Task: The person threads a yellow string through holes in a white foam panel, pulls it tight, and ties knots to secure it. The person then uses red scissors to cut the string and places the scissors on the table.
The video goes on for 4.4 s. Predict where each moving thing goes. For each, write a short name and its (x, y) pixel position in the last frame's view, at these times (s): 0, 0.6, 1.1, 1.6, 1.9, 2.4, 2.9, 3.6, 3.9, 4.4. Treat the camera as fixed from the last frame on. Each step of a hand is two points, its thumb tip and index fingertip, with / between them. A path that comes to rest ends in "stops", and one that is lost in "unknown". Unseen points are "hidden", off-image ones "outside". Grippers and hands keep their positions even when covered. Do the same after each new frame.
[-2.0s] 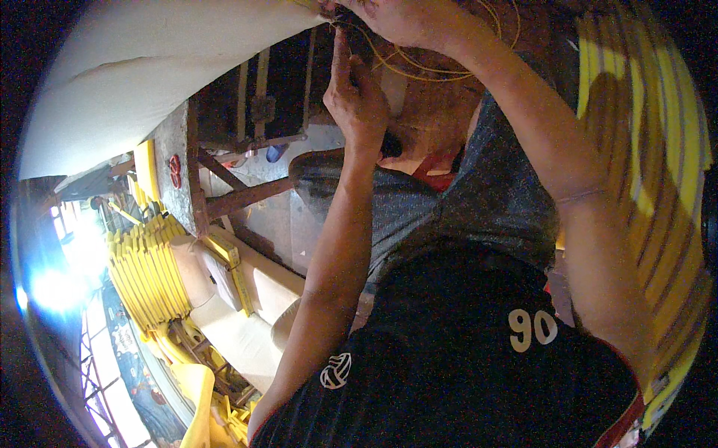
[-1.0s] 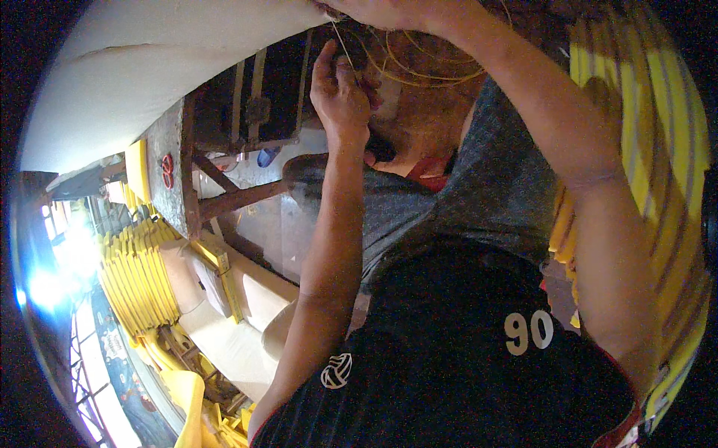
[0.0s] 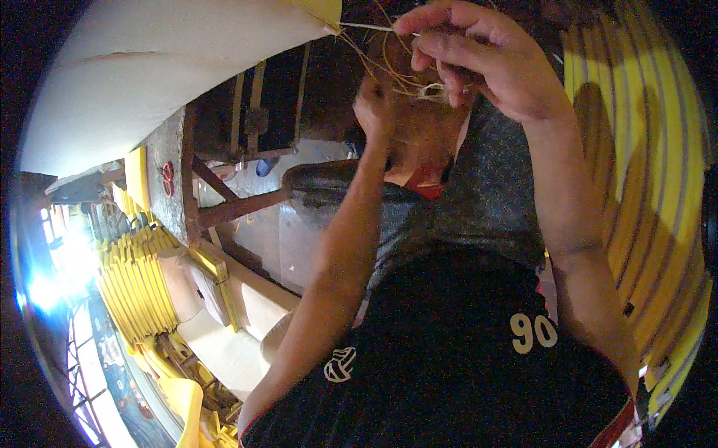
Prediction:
pale yellow string: (372, 27) (331, 62) (349, 139) (336, 133) (340, 149) (404, 156) (364, 84) (356, 66) (367, 49) (350, 32)
long metal needle: hidden hidden hidden hidden hidden (213, 239) (363, 212) (396, 92) (389, 35) (374, 34)
left hand: (383, 82)/(380, 87) (326, 297)/(323, 296) (365, 339)/(364, 340) (360, 320)/(359, 321) (349, 302)/(348, 303) (234, 253)/(235, 252) (327, 226)/(323, 218) (375, 87)/(375, 78) (363, 39)/(361, 31) (386, 55)/(343, 29)
right hand: (436, 31)/(406, 27) (501, 7)/outside (348, 62)/(331, 62) (340, 166)/(334, 166) (352, 178)/(354, 171) (397, 122)/(392, 114) (401, 169)/(381, 124) (413, 101)/(399, 85) (390, 43)/(377, 32) (375, 38)/(352, 27)

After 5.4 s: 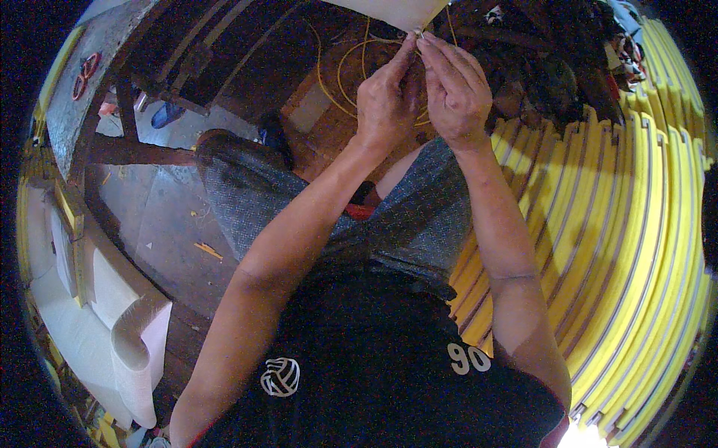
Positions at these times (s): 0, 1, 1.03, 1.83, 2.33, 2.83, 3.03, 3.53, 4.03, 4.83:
left hand: (413, 79)/(412, 35) (410, 78)/(411, 34) (410, 78)/(410, 34) (412, 78)/(410, 35) (412, 81)/(410, 35) (416, 83)/(410, 35) (417, 82)/(411, 35) (417, 82)/(412, 40) (420, 81)/(418, 51) (402, 48)/(393, 45)
right hand: (430, 66)/(421, 41) (429, 62)/(420, 39) (429, 62)/(420, 39) (432, 62)/(419, 39) (431, 62)/(422, 37) (427, 58)/(420, 35) (429, 54)/(422, 33) (439, 30)/(439, 24) (419, 27)/(424, 22) (440, 53)/(441, 42)

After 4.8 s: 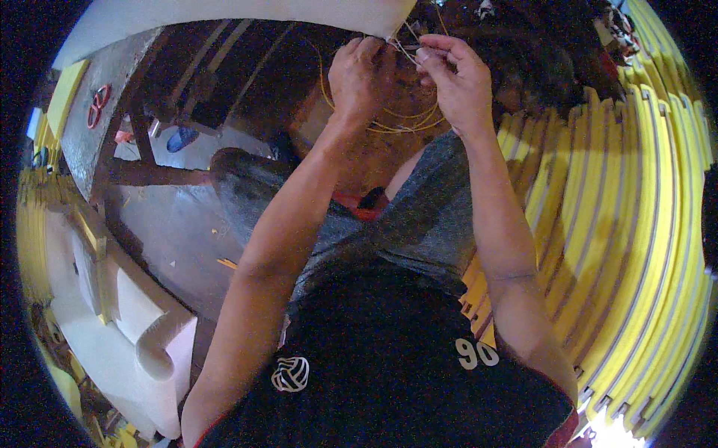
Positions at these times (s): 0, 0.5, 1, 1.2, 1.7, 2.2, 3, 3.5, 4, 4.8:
pale yellow string: (406, 52) (373, 55) (323, 109) (315, 138) (345, 156) (347, 145) (413, 145) (394, 80) (381, 82) (373, 84)
long metal needle: hidden (274, 190) hidden hidden hidden hidden (432, 90) (426, 45) (410, 47) (405, 48)
left hand: (388, 55)/(380, 53) (268, 221)/(264, 216) (247, 350)/(246, 350) (249, 356)/(249, 358) (244, 349)/(246, 352) (186, 262)/(187, 255) (377, 75)/(367, 66) (374, 44)/(364, 55) (369, 44)/(353, 53) (359, 45)/(351, 49)
right hand: (421, 54)/(421, 43) (456, 86)/(435, 55) (412, 89)/(409, 63) (402, 69)/(409, 51) (387, 74)/(381, 61) (379, 63)/(376, 47) (426, 96)/(428, 80) (422, 42)/(417, 37) (409, 49)/(402, 40) (402, 51)/(399, 42)

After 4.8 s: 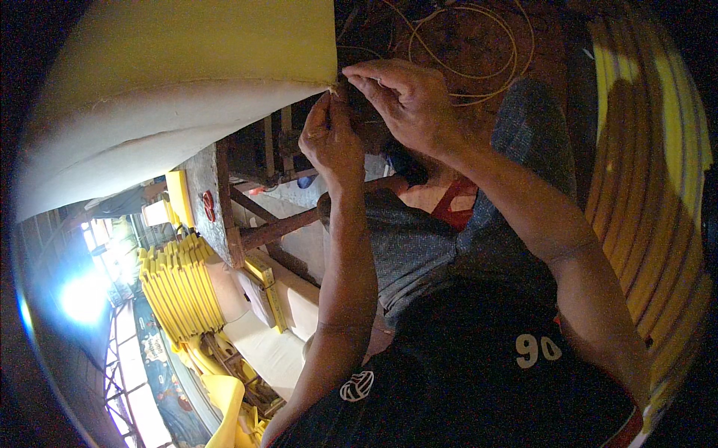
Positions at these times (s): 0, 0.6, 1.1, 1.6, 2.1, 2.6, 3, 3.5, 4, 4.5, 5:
pale yellow string: (368, 122) (374, 122) (386, 124) (390, 127) (379, 134) (378, 136) (378, 133) (389, 130) (374, 131) (395, 113) (350, 108)
long metal needle: (359, 76) (355, 66) (348, 61) (366, 52) (364, 64) (357, 70) (360, 63) (351, 69) (330, 102) (352, 181) (365, 226)
left hand: (335, 92)/(338, 94) (333, 96)/(329, 94) (330, 102)/(323, 97) (333, 94)/(327, 94) (331, 98)/(326, 93) (332, 98)/(328, 94) (334, 97)/(328, 92) (331, 99)/(326, 94) (319, 117)/(318, 100) (357, 92)/(347, 84) (373, 255)/(371, 248)
right hand: (356, 84)/(351, 73) (345, 76)/(338, 67) (344, 72)/(341, 64) (359, 61)/(356, 54) (355, 72)/(351, 64) (356, 78)/(350, 68) (354, 72)/(346, 64) (345, 75)/(340, 69) (332, 65)/(330, 58) (358, 74)/(353, 62) (464, 138)/(426, 109)

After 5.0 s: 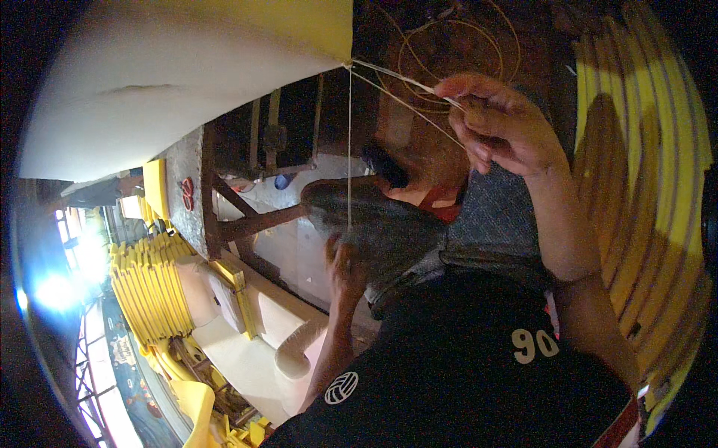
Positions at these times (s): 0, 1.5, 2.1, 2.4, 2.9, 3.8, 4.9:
pale yellow string: (350, 95) (402, 172) (368, 149) (413, 180) (382, 110) (377, 117) (399, 111)
long metal needle: (349, 222) hidden (331, 208) (394, 116) (370, 49) (364, 50) (348, 67)
left hand: (357, 251)/(354, 244) (344, 320)/(343, 323) (319, 218)/(318, 204) (354, 137)/(348, 129) (350, 83)/(350, 75) (348, 87)/(349, 79) (364, 84)/(356, 74)
right hand: (468, 113)/(431, 90) (378, 94)/(373, 85) (352, 228)/(334, 191) (384, 124)/(378, 112) (381, 41)/(372, 38) (375, 48)/(369, 45) (346, 30)/(347, 39)

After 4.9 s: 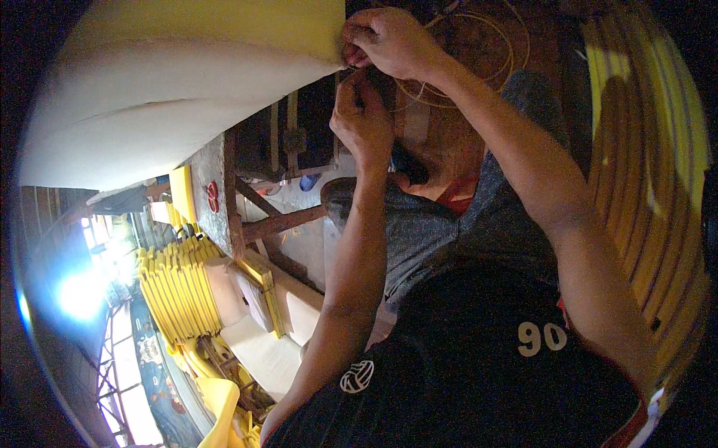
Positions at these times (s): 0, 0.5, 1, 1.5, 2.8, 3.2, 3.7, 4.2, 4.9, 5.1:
pale yellow string: (404, 105) (349, 57) (381, 104) (349, 101) (409, 170) (371, 171) (368, 100) (374, 67) (372, 60) (371, 59)
long metal needle: (351, 67) (354, 82) (347, 159) (344, 210) hidden (347, 217) (410, 104) (378, 65) stops
left hand: (367, 82)/(360, 73) (361, 99)/(359, 94) (354, 82)/(348, 76) (357, 235)/(352, 230) (337, 300)/(339, 299) (330, 232)/(332, 219) (377, 123)/(360, 103) (366, 80)/(368, 62) (370, 85)/(370, 63) (369, 86)/(371, 61)
right hand: (345, 33)/(348, 41) (345, 39)/(349, 42) (361, 51)/(366, 47) (407, 95)/(394, 83) (382, 101)/(369, 86) (358, 223)/(344, 195) (412, 125)/(414, 118) (383, 78)/(385, 74) (380, 76)/(390, 70) (376, 74)/(387, 69)

